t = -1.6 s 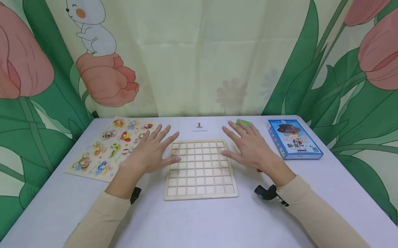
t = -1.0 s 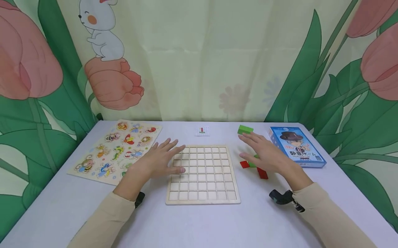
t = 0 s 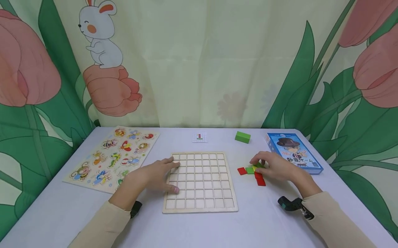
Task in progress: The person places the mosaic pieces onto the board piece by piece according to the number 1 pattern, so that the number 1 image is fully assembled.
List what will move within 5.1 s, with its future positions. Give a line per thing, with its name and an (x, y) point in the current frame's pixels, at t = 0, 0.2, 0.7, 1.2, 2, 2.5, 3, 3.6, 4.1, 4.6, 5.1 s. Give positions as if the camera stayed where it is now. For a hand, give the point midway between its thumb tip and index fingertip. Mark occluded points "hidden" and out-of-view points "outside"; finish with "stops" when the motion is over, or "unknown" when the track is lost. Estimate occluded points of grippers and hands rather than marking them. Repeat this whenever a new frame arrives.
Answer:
yellow triangular mosaic tile: (254, 168) (254, 168) (255, 167) (253, 166) (250, 162) (242, 153) (224, 149) (206, 150) (194, 152) (191, 158) (192, 157)
right hand: (256, 167) (257, 168) (256, 169) (254, 168) (253, 164) (245, 155) (227, 151) (208, 152) (196, 153) (192, 159) (192, 159)

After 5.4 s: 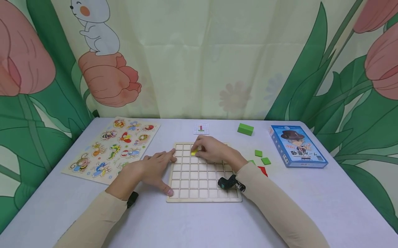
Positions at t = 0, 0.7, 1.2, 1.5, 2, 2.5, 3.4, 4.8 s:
right hand: (195, 154) (196, 156) (202, 154) (214, 153) (233, 151) (244, 154) (258, 170) (261, 173)

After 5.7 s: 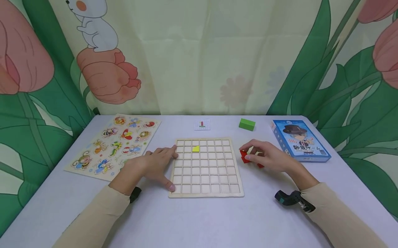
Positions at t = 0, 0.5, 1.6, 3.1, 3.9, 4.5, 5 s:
red square mosaic tile: (243, 154) (233, 147) (214, 145) (203, 149) stops
right hand: (246, 155) (235, 148) (216, 147) (205, 148) (208, 146) (218, 147) (230, 149)

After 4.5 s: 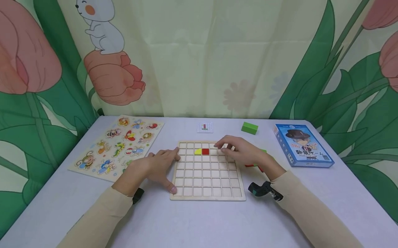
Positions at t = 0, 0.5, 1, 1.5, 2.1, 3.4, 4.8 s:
red square mosaic tile: (263, 169) (263, 169) (263, 169) (263, 169) hidden (267, 168) (245, 148)
right hand: (221, 149) (233, 151) (243, 155) (254, 159) (261, 164) (268, 167) (246, 150)

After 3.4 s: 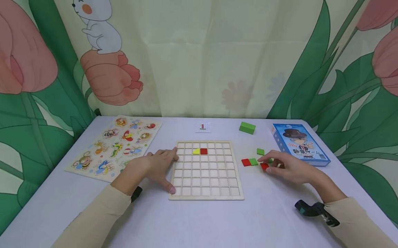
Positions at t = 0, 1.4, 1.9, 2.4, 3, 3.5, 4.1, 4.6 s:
red square mosaic tile: (264, 167) (243, 148) (236, 143) (226, 141) (214, 143) (207, 148) (204, 155) (203, 157)
right hand: (266, 167) (244, 150) (239, 146) (227, 144) (215, 145) (208, 150) (204, 156) (206, 157)

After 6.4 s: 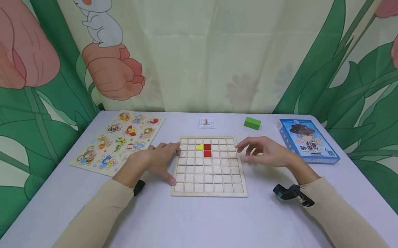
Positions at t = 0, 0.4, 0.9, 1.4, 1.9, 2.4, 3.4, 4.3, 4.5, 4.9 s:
red square mosaic tile: (249, 160) (249, 160) (249, 160) (249, 160) (249, 160) (250, 159) (246, 149) (232, 148) (229, 149) (220, 151)
right hand: (242, 155) (249, 155) (252, 154) (253, 156) (253, 158) (252, 159) (248, 152) (235, 150) (231, 152) (222, 153)

